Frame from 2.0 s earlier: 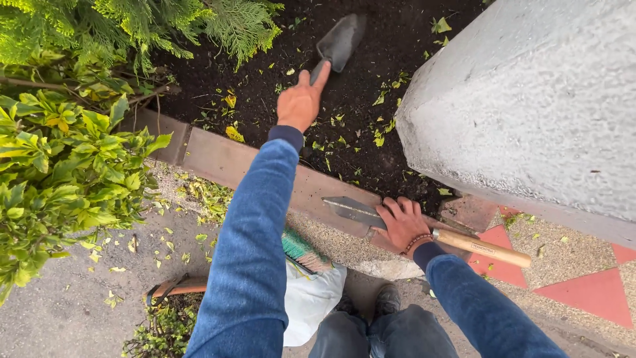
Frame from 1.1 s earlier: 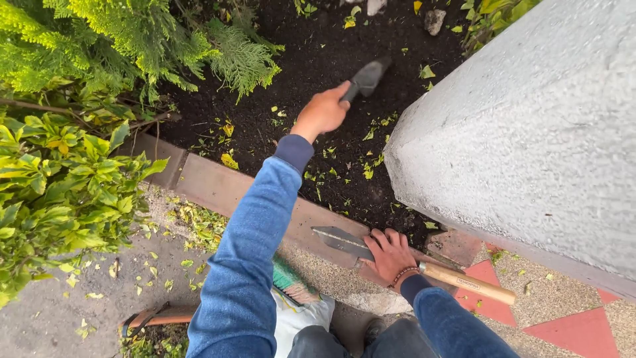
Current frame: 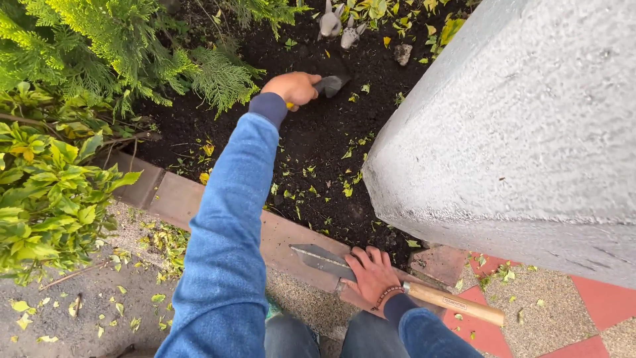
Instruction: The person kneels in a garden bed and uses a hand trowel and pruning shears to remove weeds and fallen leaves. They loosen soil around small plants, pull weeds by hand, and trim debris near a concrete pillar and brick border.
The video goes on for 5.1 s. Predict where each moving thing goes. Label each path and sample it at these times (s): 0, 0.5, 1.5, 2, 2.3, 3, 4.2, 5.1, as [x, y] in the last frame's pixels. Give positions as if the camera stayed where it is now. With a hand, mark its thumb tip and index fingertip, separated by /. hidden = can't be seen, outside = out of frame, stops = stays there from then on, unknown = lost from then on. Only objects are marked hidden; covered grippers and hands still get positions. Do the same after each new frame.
gray hand trowel with yellow handle tip: [322, 88] [314, 82] [325, 88] [315, 83] [321, 65] [315, 67] [342, 55] [333, 102]
hedge shears with wooden handles: [376, 277] [380, 278] [377, 282] [371, 272] [367, 291] stops
left hand: [310, 94]/[319, 77] [311, 98]/[309, 80] [313, 87]/[323, 74] [306, 112]/[299, 97] [316, 102]/[319, 72] [307, 93]/[318, 71] [328, 83]/[342, 56] [332, 124]/[334, 105]
right hand: [343, 285]/[347, 259] [343, 286]/[349, 260] [343, 285]/[348, 260] [330, 273]/[338, 249] [309, 235]/[310, 226] stops

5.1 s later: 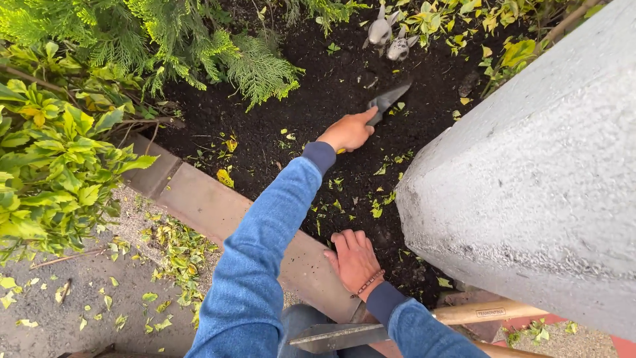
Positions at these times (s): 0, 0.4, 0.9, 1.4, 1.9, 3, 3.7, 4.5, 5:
gray hand trowel with yellow handle tip: [377, 107] [346, 99] [354, 172] [367, 193] [315, 151] [349, 219] [267, 163] [190, 158] [264, 196]
yellow fallen leaf: [225, 178] [225, 178] [225, 178] [225, 178] [225, 178] [225, 178] [225, 178] [225, 178] [275, 222]
left hand: [372, 131]/[376, 112] [345, 129]/[348, 109] [338, 186]/[347, 168] [356, 207]/[359, 188] [307, 165]/[306, 151] [337, 225]/[338, 212] [261, 184]/[264, 166] [200, 174]/[194, 157] [260, 227]/[260, 201]

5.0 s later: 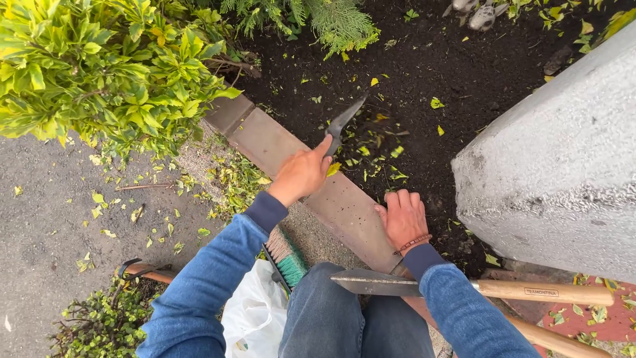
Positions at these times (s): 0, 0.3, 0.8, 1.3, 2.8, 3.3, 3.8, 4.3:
gray hand trowel with yellow handle tip: [334, 132] [271, 72] [315, 61] [292, 57] [289, 47] [388, 111] [287, 64] [267, 89]
left hand: [327, 159]/[328, 138] [278, 98]/[272, 78] [312, 78]/[314, 63] [288, 70]/[286, 56] [287, 68]/[291, 51] [365, 120]/[374, 108] [285, 72]/[282, 67] [269, 103]/[266, 100]

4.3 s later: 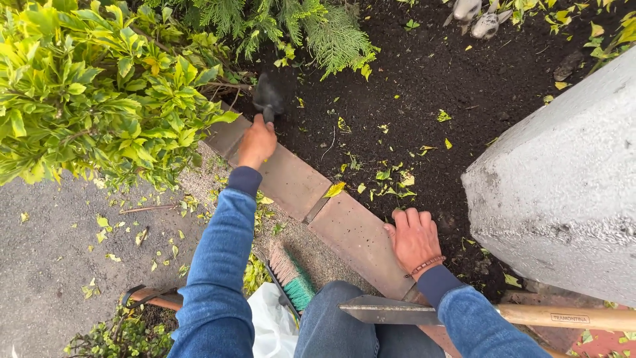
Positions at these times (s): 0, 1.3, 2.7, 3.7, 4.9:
gray hand trowel with yellow handle tip: [267, 109] [345, 176] [289, 144] [280, 152] [270, 150]
yellow fallen leaf: [335, 189] [335, 189] [335, 189] [335, 189] [354, 166]
left hand: [270, 123]/[266, 121] [323, 192]/[331, 183] [282, 179]/[281, 158] [273, 188]/[274, 168] [357, 172]/[361, 170]

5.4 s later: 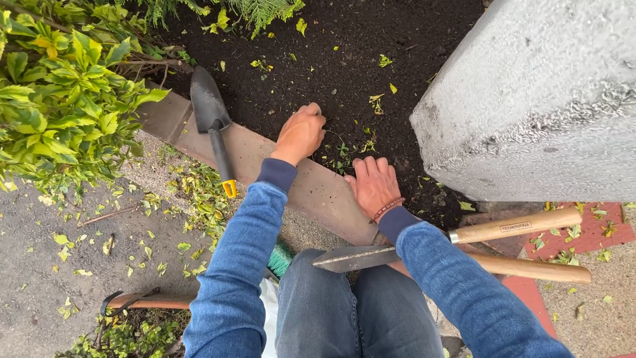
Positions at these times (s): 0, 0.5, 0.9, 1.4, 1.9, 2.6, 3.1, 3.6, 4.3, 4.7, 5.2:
bunch of green weeds, leaves and thin twigs: [344, 151] [344, 151] [344, 151] [344, 151] [344, 151] [345, 156] [355, 105] [299, 137] [305, 126] [364, 93] [320, 117]
left hand: [320, 131]/[319, 131] [310, 144]/[306, 146] [306, 150]/[302, 151] [308, 142]/[306, 142] [302, 140]/[302, 140] [298, 136]/[298, 139] [284, 131]/[287, 134] [292, 131]/[293, 135] [285, 137]/[289, 124] [305, 145]/[304, 143] [306, 136]/[303, 139]
right hand: [346, 180]/[356, 166] [346, 179]/[356, 166] [346, 179]/[357, 165] [346, 179]/[358, 165] [344, 183]/[361, 166] [350, 165]/[352, 155] [358, 110]/[357, 112] [307, 141]/[308, 135] [310, 130]/[313, 135] [363, 96]/[373, 111] [308, 128]/[313, 118]

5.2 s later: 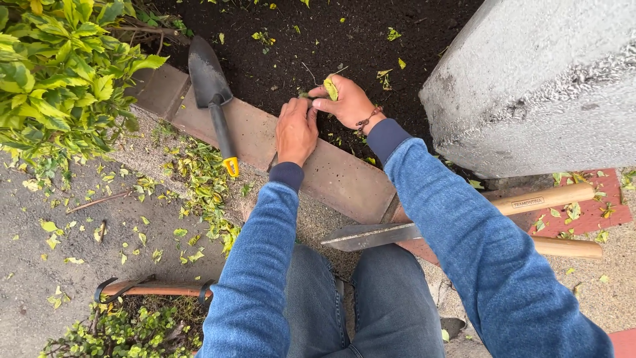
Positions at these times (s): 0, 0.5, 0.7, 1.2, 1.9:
bunch of green weeds, leaves and thin twigs: [329, 89] [384, 94] [378, 116] [381, 86] [386, 108]
right hand: [316, 101]/[321, 91] [375, 107]/[388, 97] [371, 131]/[378, 108] [388, 91]/[393, 97] [389, 110]/[377, 105]

